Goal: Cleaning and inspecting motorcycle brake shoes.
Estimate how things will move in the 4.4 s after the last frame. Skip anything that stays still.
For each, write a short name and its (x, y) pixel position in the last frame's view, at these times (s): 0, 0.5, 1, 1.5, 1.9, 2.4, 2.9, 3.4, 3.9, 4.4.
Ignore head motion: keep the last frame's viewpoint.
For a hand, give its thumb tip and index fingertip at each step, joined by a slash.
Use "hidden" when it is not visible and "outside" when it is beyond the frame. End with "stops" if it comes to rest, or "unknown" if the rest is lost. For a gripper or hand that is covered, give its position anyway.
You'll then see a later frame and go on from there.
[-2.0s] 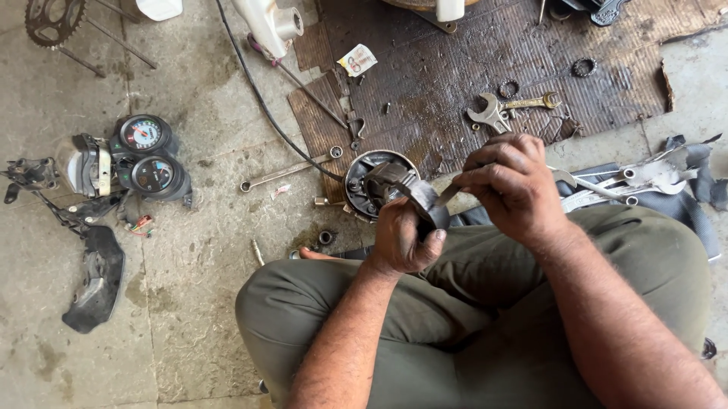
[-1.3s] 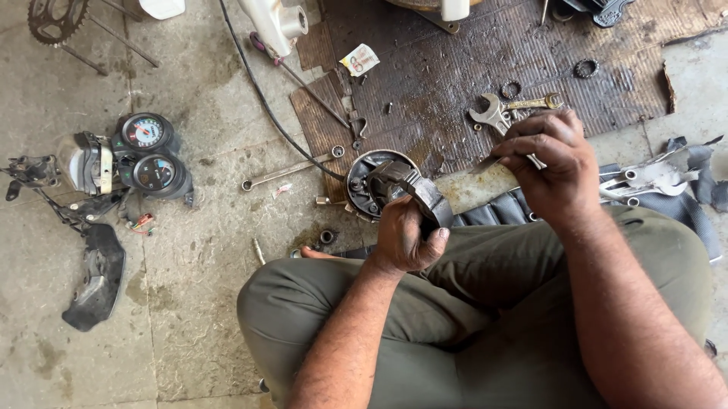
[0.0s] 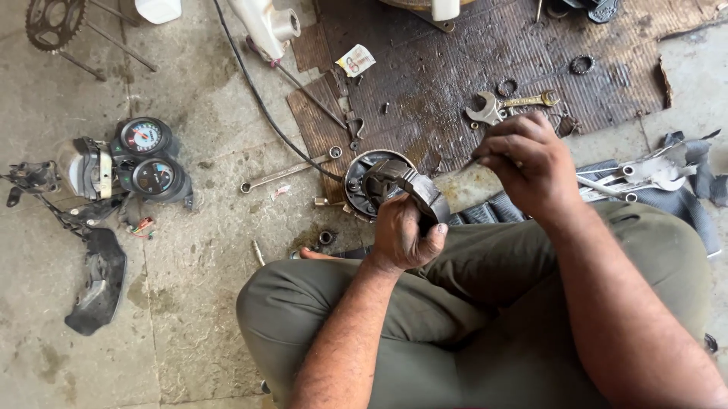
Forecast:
flat metal file: (471, 164) (447, 193) (443, 190) (444, 189) (435, 209) (468, 172) (466, 168) (458, 180) (453, 188) (443, 198)
left hand: (444, 224)/(438, 208) (442, 224)/(434, 206) (444, 221)/(434, 203) (442, 222)/(433, 211) (446, 226)/(439, 203) (449, 223)/(437, 208) (444, 222)/(431, 199) (451, 220)/(439, 200) (454, 221)/(441, 197) (435, 204)/(440, 186)
right hand: (476, 163)/(476, 155) (458, 180)/(455, 178) (458, 184)/(453, 175) (459, 179)/(456, 171) (446, 197)/(443, 189) (470, 169)/(472, 163) (471, 166)/(475, 154) (458, 201)/(462, 185) (456, 208)/(463, 193) (447, 209)/(454, 196)

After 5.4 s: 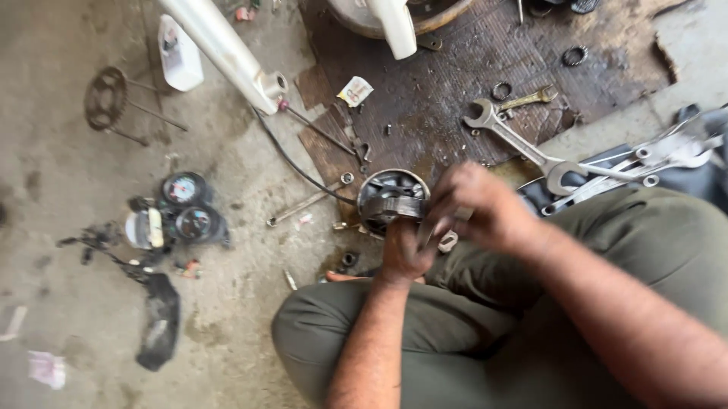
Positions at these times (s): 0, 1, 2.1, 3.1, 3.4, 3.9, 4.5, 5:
flat metal file: (430, 225) (425, 230) (438, 200) (421, 230) (436, 203) (433, 212) (427, 224) (430, 215)

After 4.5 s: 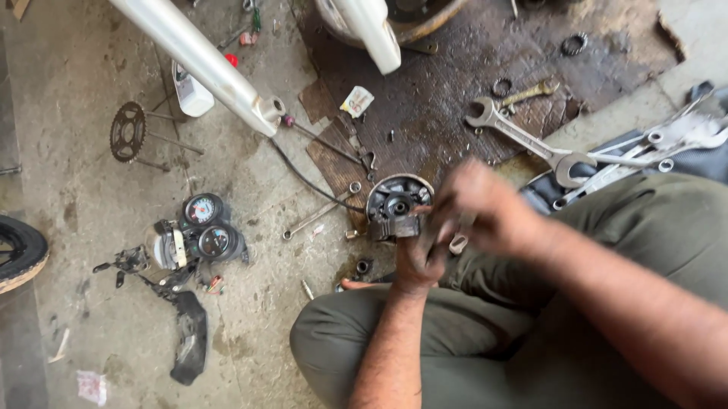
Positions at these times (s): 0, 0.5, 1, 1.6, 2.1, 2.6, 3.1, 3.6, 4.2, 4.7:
flat metal file: (431, 233) (433, 224) (430, 227) (420, 249) (420, 255) (424, 252) (429, 240) (435, 232) (431, 237) (425, 251)
left hand: (441, 234)/(444, 208) (449, 234)/(445, 211) (446, 233)/(447, 208) (453, 229)/(447, 218) (450, 233)/(443, 214) (463, 243)/(450, 212) (454, 233)/(452, 207) (451, 233)/(443, 210) stops

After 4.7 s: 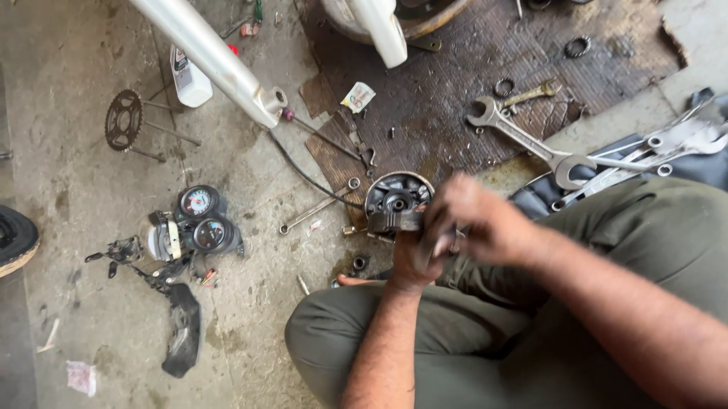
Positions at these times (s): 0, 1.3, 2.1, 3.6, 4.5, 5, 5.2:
flat metal file: (427, 248) (457, 188) (427, 251) (443, 209) (426, 246) (431, 249) (433, 243)
left hand: (450, 235)/(450, 209) (459, 235)/(445, 212) (467, 243)/(456, 207) (458, 231)/(448, 205) (464, 252)/(449, 210) (456, 233)/(450, 219) (454, 229)/(456, 206)
right hand: (443, 236)/(441, 219) (468, 192)/(474, 178) (438, 244)/(441, 233) (450, 225)/(448, 210) (440, 237)/(440, 223) (441, 236)/(438, 223) (444, 241)/(447, 227)

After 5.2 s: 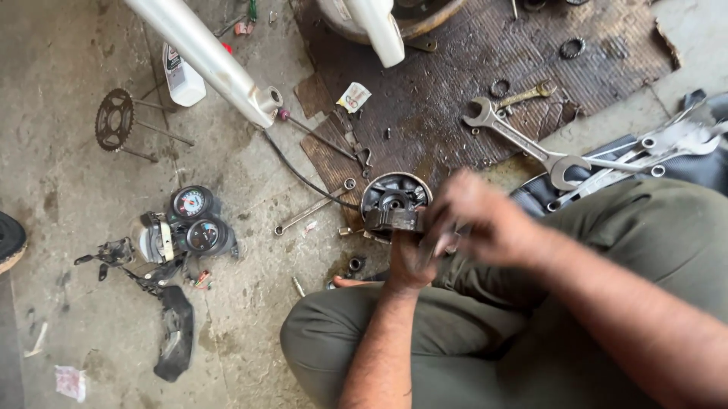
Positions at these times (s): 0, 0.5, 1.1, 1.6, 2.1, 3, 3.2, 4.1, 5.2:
curved brake shoe: (405, 219) (407, 224) (404, 221) (403, 222) (405, 220) (417, 217) (409, 216) (424, 218) (453, 217)
flat metal file: (428, 247) (431, 239) (427, 252) (424, 262) (425, 251) (437, 210) (430, 232) (464, 158) (453, 193)
left hand: (449, 232)/(451, 209) (448, 234)/(453, 202) (450, 239)/(450, 222) (454, 246)/(450, 225) (447, 235)/(446, 222) (450, 235)/(441, 219) (447, 239)/(446, 239) (448, 243)/(447, 207) (436, 195)/(468, 210)
right hand: (439, 245)/(441, 230) (435, 242)/(439, 226) (442, 234)/(438, 230) (437, 245)/(433, 236) (436, 242)/(436, 225) (441, 228)/(442, 215) (437, 235)/(441, 221) (466, 169)/(475, 159) (461, 205)/(457, 175)

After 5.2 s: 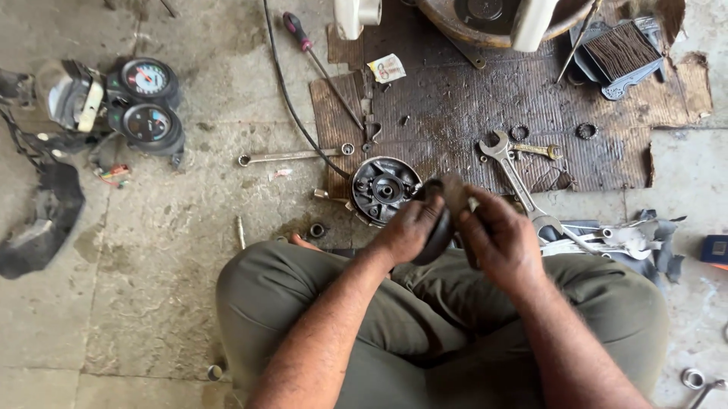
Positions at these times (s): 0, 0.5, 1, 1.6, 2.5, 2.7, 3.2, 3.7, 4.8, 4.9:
curved brake shoe: (435, 227) (445, 224) (448, 225) (452, 220) (453, 222) (447, 223) (453, 222) (453, 222) (453, 217) (440, 216)
flat metal file: (457, 204) (470, 195) (472, 197) (472, 203) (478, 193) (468, 212) (478, 205) (483, 191) (477, 192) (455, 221)
left hand: (433, 200)/(445, 226) (443, 201)/(443, 237) (445, 199)/(454, 228) (450, 194)/(439, 228) (455, 193)/(456, 224) (450, 193)/(454, 218) (456, 194)/(453, 226) (456, 193)/(450, 227) (451, 191)/(441, 226) (441, 185)/(447, 219)
right hand: (464, 218)/(465, 190) (472, 208)/(482, 167) (474, 208)/(481, 168) (480, 209)/(490, 167) (478, 204)/(492, 165) (476, 218)/(489, 180) (482, 215)/(501, 178) (483, 210)/(500, 173) (479, 214)/(493, 175) (466, 226)/(479, 189)

